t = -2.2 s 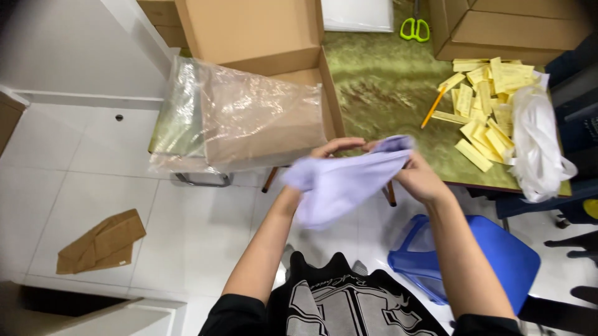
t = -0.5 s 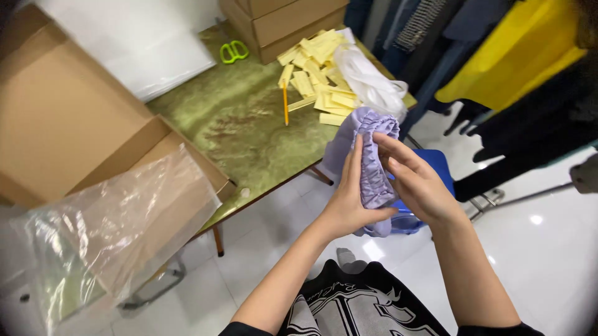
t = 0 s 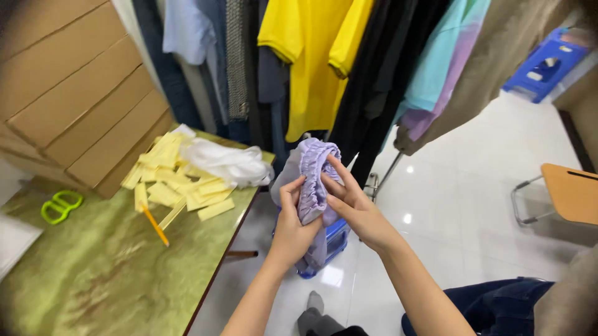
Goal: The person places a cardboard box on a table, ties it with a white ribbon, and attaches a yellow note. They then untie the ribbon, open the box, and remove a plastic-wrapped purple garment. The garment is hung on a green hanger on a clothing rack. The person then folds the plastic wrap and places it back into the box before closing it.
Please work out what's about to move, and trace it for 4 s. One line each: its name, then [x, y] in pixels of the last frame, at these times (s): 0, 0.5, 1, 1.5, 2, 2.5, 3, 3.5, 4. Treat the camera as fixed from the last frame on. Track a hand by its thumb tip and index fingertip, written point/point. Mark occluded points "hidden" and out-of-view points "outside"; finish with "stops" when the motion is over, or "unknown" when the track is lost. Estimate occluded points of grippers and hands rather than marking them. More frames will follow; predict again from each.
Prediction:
purple garment: [313, 187] [341, 112] [321, 64] [315, 43] [333, 47] [363, 102] [380, 90] [374, 87] [361, 91]
green plastic hanger: hidden outside outside outside outside [429, 38] [497, 73] [418, 87] [410, 106]
left hand: [326, 218]/[307, 179] [330, 81]/[323, 79] [335, 15]/[330, 8] [327, 1]/outside outside/[347, 1] [394, 63]/[388, 62] [396, 50]/[393, 53] [385, 41]/[389, 40] [335, 39]/[341, 49]
right hand: [326, 198]/[329, 154] [369, 99]/[385, 61] outside outside [383, 17]/[380, 7] [438, 58]/[447, 45] [550, 73]/[544, 63] [445, 96]/[436, 107] [439, 111]/[434, 112]

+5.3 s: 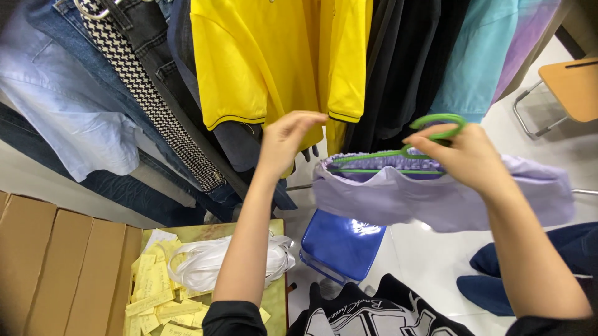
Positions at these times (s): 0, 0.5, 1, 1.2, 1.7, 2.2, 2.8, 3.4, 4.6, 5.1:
purple garment: [420, 194] [403, 183] [361, 194] [353, 178] [399, 192] [352, 142] [344, 24] [316, 14] hidden hidden
green plastic hanger: [409, 156] [406, 146] [370, 144] [349, 129] [352, 81] [346, 9] outside outside hidden hidden
left hand: [310, 118]/[324, 120] [340, 146]/[341, 142] [341, 148]/[341, 143] [318, 135]/[316, 133] [329, 89]/[333, 82] [330, 21]/[336, 4] [309, 16]/outside [309, 78]/[306, 55] outside outside
right hand: [415, 140]/[409, 143] [409, 124]/[402, 129] [381, 140]/[381, 115] [419, 159]/[421, 135] [502, 235]/[434, 177] [387, 152]/[354, 102] outside outside outside outside

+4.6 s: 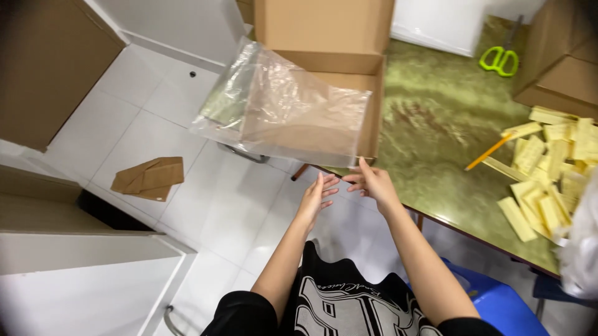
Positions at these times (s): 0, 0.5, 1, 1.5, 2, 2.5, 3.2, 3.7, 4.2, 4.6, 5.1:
clear plastic bag: [285, 107] [288, 110] [327, 141] [321, 137] [331, 142] [329, 144] [324, 149] [316, 156] [292, 165] [257, 169] [273, 127]
left hand: [321, 171]/[334, 176] [273, 145]/[291, 151] [239, 168]/[239, 166] [236, 183]/[234, 181] [248, 141]/[247, 144] [233, 135]/[235, 135] [223, 134]/[214, 129] [275, 120]/[273, 118] [251, 118]/[254, 120] [162, 112]/[171, 115] [173, 88]/[182, 93]
right hand: [360, 157]/[352, 170] [352, 166]/[346, 159] [417, 165]/[412, 162] [403, 139]/[402, 134] [402, 119]/[401, 115] [393, 101]/[388, 103] [354, 102]/[351, 99] [296, 118]/[291, 114] [259, 120]/[262, 125] [291, 139]/[294, 141] [322, 138]/[327, 110]

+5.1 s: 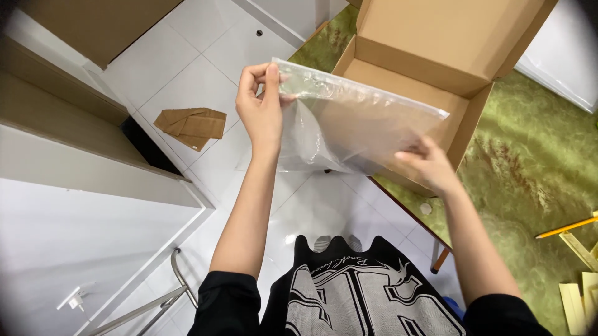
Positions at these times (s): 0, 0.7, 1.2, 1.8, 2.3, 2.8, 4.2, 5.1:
clear plastic bag: [350, 131] [366, 154] [366, 151] [382, 151] [389, 167] [388, 179] [422, 106] outside
left hand: [271, 66]/[277, 73] [308, 119]/[290, 113] [319, 168]/[312, 158] [327, 155]/[309, 153] [329, 161]/[328, 159] [321, 137]/[320, 137] [351, 84]/[353, 55] [471, 177]/[470, 171]
right hand: [396, 156]/[409, 126] [439, 116]/[435, 121] [427, 172]/[435, 144] [456, 152]/[458, 142] [470, 174]/[477, 172] [480, 180]/[478, 186] [473, 111]/[479, 111] outside

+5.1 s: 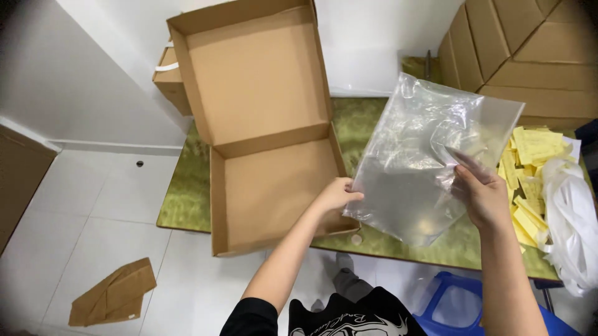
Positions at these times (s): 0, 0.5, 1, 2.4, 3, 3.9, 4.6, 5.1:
clear plastic bag: [430, 159] [425, 36] [360, 78] [354, 71] stops
plain cardboard box with hinged lid: [269, 140] [269, 140] [269, 140] [274, 139] [278, 154] [287, 167] [285, 150] [284, 145]
left hand: [364, 197]/[361, 192] [331, 113]/[314, 100] [305, 176]/[297, 167] [294, 239]/[296, 238] [263, 226]/[257, 219] [213, 212]/[216, 205] [149, 199]/[166, 177] [164, 175]/[159, 155]
right hand: [456, 167]/[454, 153] [439, 57]/[449, 48] [360, 95]/[361, 92] [326, 70]/[317, 64] [344, 118]/[361, 82] [366, 191]/[363, 160] [386, 132]/[389, 137] [379, 93]/[365, 79]

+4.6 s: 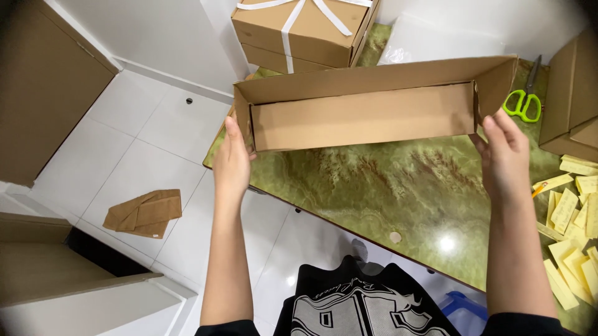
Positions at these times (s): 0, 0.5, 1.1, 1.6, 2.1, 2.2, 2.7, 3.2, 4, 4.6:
plain cardboard box with hinged lid: [366, 110] [367, 105] [364, 102] [370, 137] [473, 81] [576, 40] hidden hidden outside hidden
left hand: [228, 120]/[240, 105] [245, 100]/[240, 80] [263, 113]/[257, 94] [273, 132]/[265, 113] [346, 154]/[311, 112] [388, 138]/[348, 88] unknown
right hand: [484, 120]/[486, 127] [504, 70]/[485, 52] [468, 90]/[465, 68] [457, 144]/[485, 119] [576, 168]/outside outside unknown

